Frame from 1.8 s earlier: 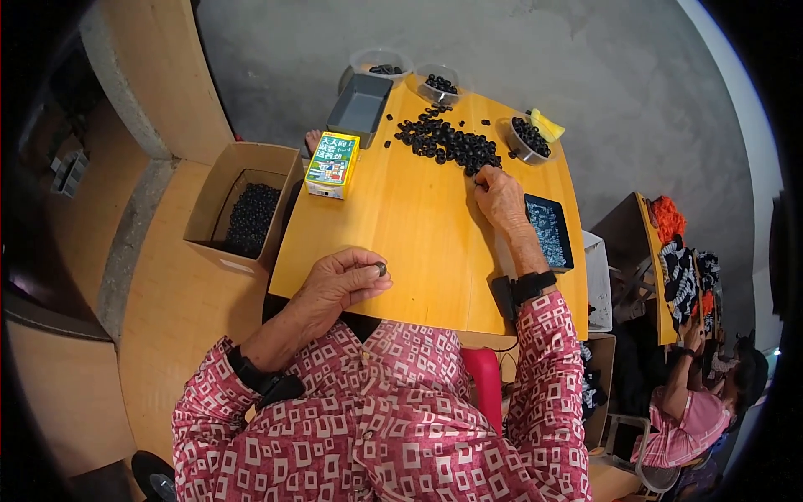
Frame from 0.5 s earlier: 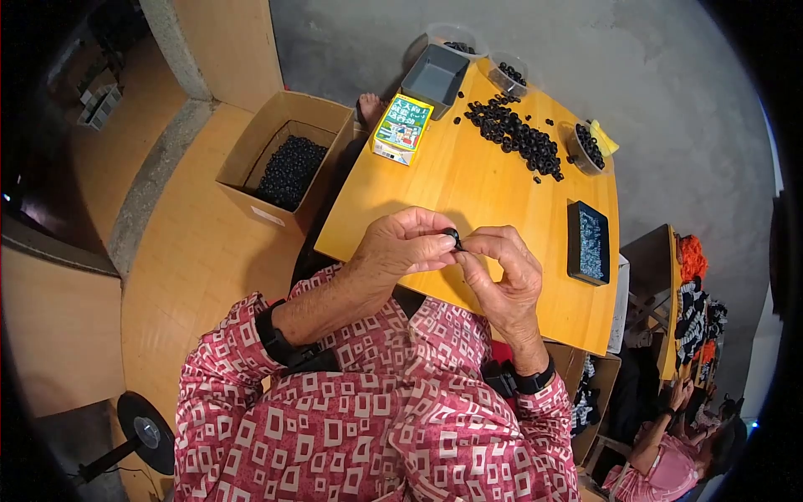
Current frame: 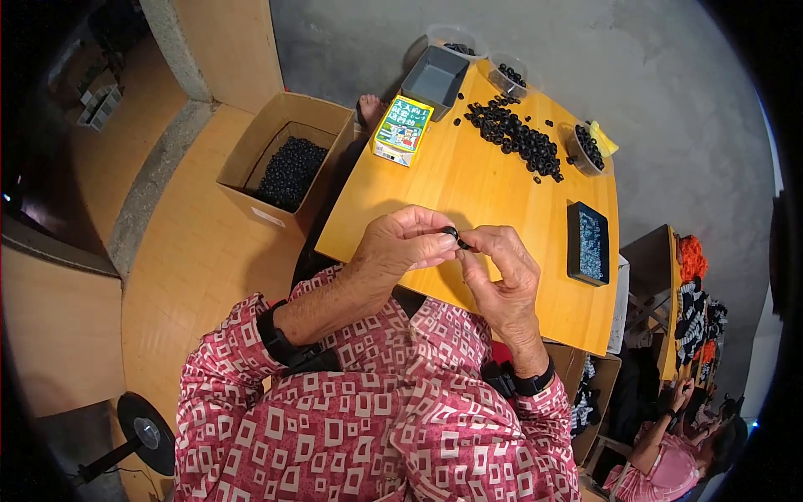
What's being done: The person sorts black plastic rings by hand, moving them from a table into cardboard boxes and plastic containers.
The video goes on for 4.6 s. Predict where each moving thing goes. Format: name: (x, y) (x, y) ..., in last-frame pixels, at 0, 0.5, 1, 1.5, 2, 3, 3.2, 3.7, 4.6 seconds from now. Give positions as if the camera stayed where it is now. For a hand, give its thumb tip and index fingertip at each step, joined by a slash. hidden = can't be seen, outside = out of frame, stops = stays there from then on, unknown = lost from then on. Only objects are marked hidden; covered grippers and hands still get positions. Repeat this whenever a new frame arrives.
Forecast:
black plastic ring: (450, 233) (446, 234) (447, 233) (447, 235) (445, 236) (460, 253) stops
small black plastic insert: (463, 245) (460, 244) (459, 247) (457, 250) (455, 251) (479, 254) (475, 255) (465, 260) hidden
left hand: (447, 237)/(447, 227) (445, 240)/(445, 229) (446, 240)/(444, 228) (445, 241)/(446, 228) (445, 247)/(445, 231) (454, 259)/(461, 248) (456, 261)/(461, 249) (451, 268)/(457, 254) (450, 262)/(457, 257)
right hand: (466, 256)/(468, 237) (460, 257)/(465, 244) (458, 257)/(464, 245) (456, 260)/(461, 246) (456, 262)/(461, 247) (475, 264)/(482, 249) (472, 265)/(479, 249) (472, 269)/(475, 251) (456, 272)/(463, 246)

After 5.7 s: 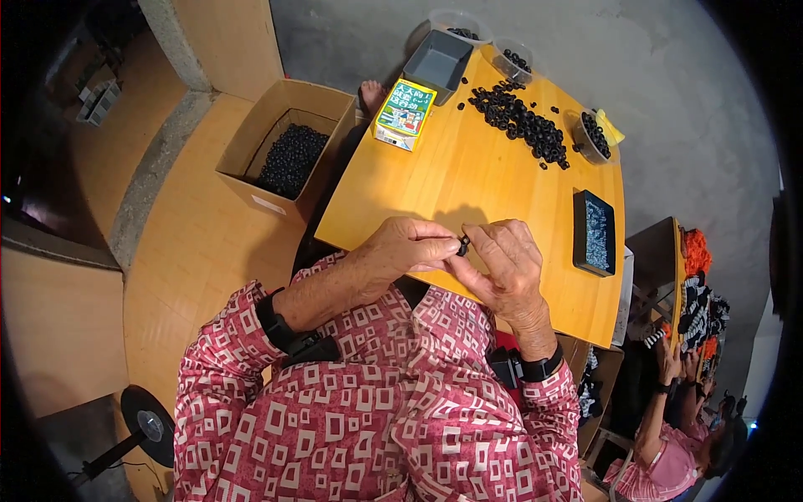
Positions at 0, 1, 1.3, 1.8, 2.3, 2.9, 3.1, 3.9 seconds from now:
black plastic ring: (462, 247) (453, 259) (452, 260) (454, 253) (454, 242) (453, 228) (453, 224) (453, 234)
left hand: (454, 241)/(458, 250) (453, 249)/(452, 257) (453, 248)/(451, 255) (450, 248)/(449, 255) (453, 232)/(458, 237) (447, 227)/(453, 234) stops
right hand: (457, 253)/(471, 233) (446, 258)/(460, 243) (445, 259)/(463, 252) (447, 256)/(467, 253) (445, 242)/(463, 223) (440, 241)/(459, 219) (444, 239)/(464, 215) (448, 240)/(465, 225)

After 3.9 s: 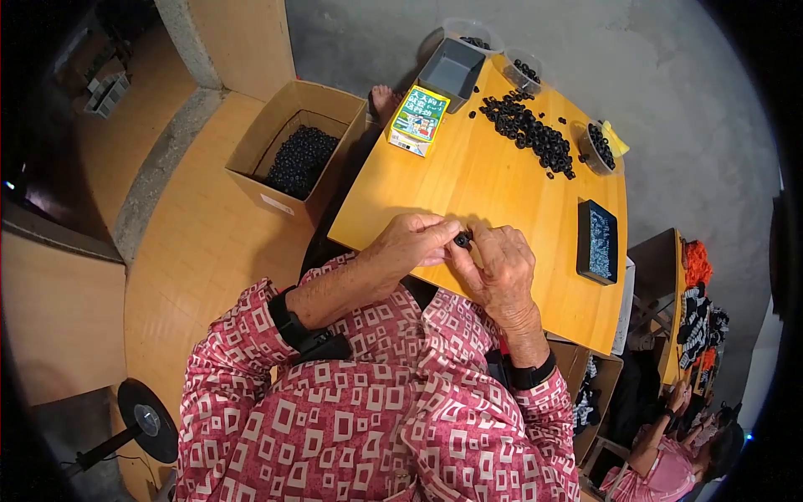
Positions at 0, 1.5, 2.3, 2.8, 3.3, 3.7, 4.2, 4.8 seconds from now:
black plastic ring: (462, 238) (465, 234) (467, 242) (461, 238) (443, 237) (456, 236) (471, 234) (466, 235)
left hand: (456, 225)/(461, 238) (459, 228)/(462, 232) (456, 239)/(459, 243) (459, 213)/(462, 220) (449, 183)/(479, 203) (449, 185)/(480, 207) (466, 225)/(467, 226) (460, 231)/(462, 228)
right hand: (457, 244)/(474, 230) (452, 240)/(475, 235) (459, 246)/(476, 234) (455, 239)/(473, 237) (431, 242)/(450, 230) (429, 247)/(447, 236) (465, 236)/(483, 216) (458, 243)/(475, 223)

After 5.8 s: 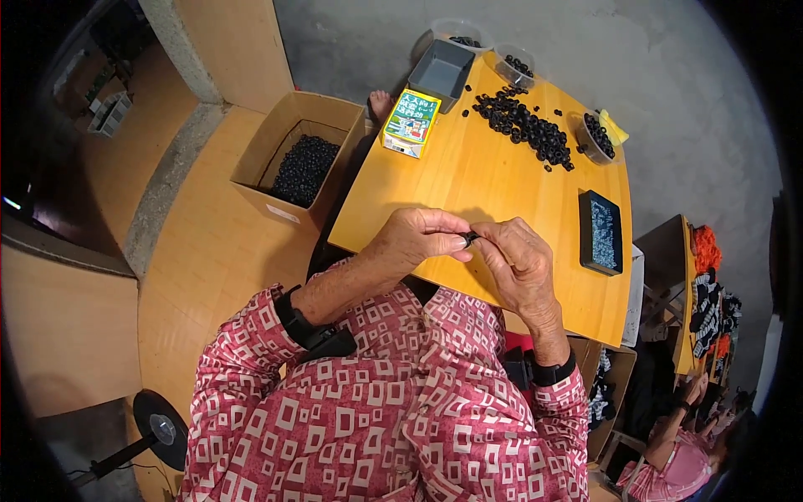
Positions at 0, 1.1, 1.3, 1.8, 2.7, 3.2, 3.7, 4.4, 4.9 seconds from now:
black plastic ring: (468, 237) (460, 233) (466, 235) (464, 235) (466, 235) (466, 237) (462, 273) (467, 270) (470, 267)
left hand: (462, 240)/(465, 232) (458, 239)/(464, 229) (462, 242)/(466, 231) (465, 245)/(468, 232) (464, 241)/(466, 230) (459, 231)/(462, 222) (459, 264)/(472, 223) (465, 268)/(472, 231) (472, 260)/(475, 223)
right hand: (482, 244)/(482, 229) (473, 241)/(474, 229) (478, 243)/(480, 232) (476, 243)/(477, 232) (478, 240)/(479, 231) (465, 247)/(471, 230) (465, 282)/(463, 256) (459, 287)/(469, 268) (461, 278)/(473, 255)

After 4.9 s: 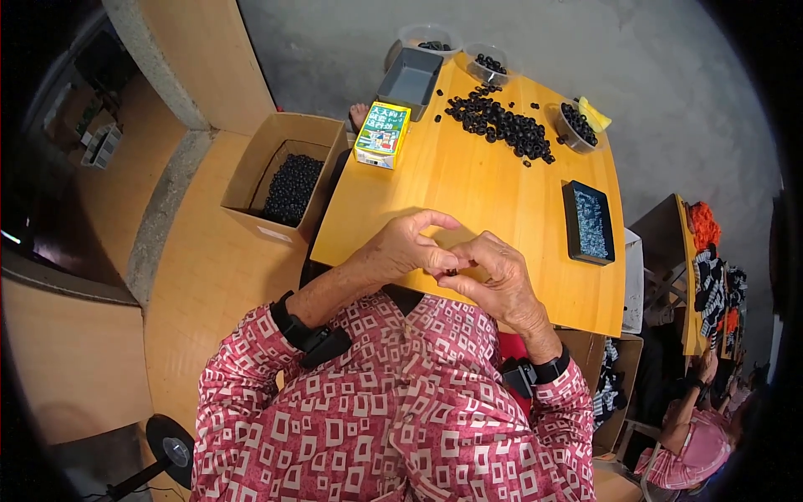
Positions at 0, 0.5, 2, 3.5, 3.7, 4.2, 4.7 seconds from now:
black plastic ring: (450, 272) (444, 273) (448, 261) (467, 255) stops
left hand: (452, 265)/(454, 227) (443, 261)/(451, 223) (448, 250)/(447, 220) (455, 262)/(452, 257) (453, 257)/(452, 254) (452, 250)/(456, 250) (454, 245)/(463, 232)
right hand: (443, 284)/(452, 260) (438, 284)/(445, 257) (437, 272)/(448, 250) (449, 267)/(465, 245) (453, 261)/(470, 242) stops

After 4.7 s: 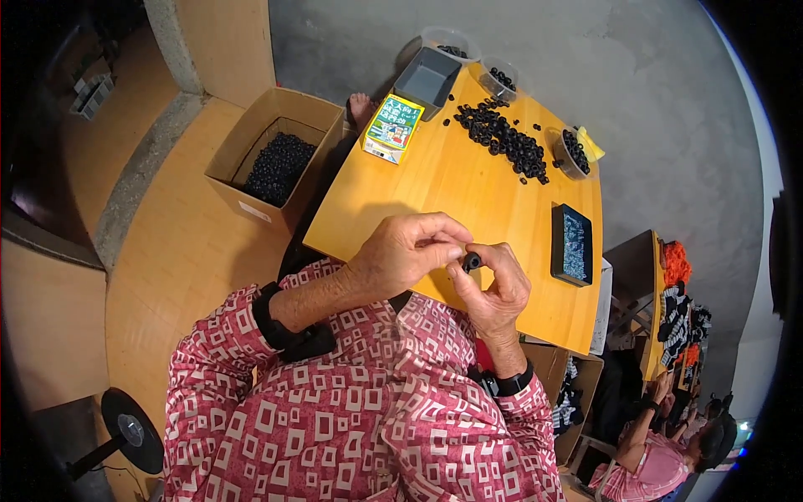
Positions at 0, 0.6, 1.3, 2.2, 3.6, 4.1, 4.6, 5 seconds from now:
black plastic ring: (470, 261) (460, 261) (449, 260) (456, 256) (447, 269) stops
left hand: (454, 249)/(463, 238) (450, 262)/(447, 257) (453, 235)/(450, 236) (448, 238)/(465, 232) (442, 279)/(443, 266) (435, 279)/(439, 263) stops
right hand: (449, 264)/(470, 253) (444, 265)/(459, 248) (436, 264)/(452, 257) (437, 267)/(448, 266) (456, 278)/(457, 264) stops

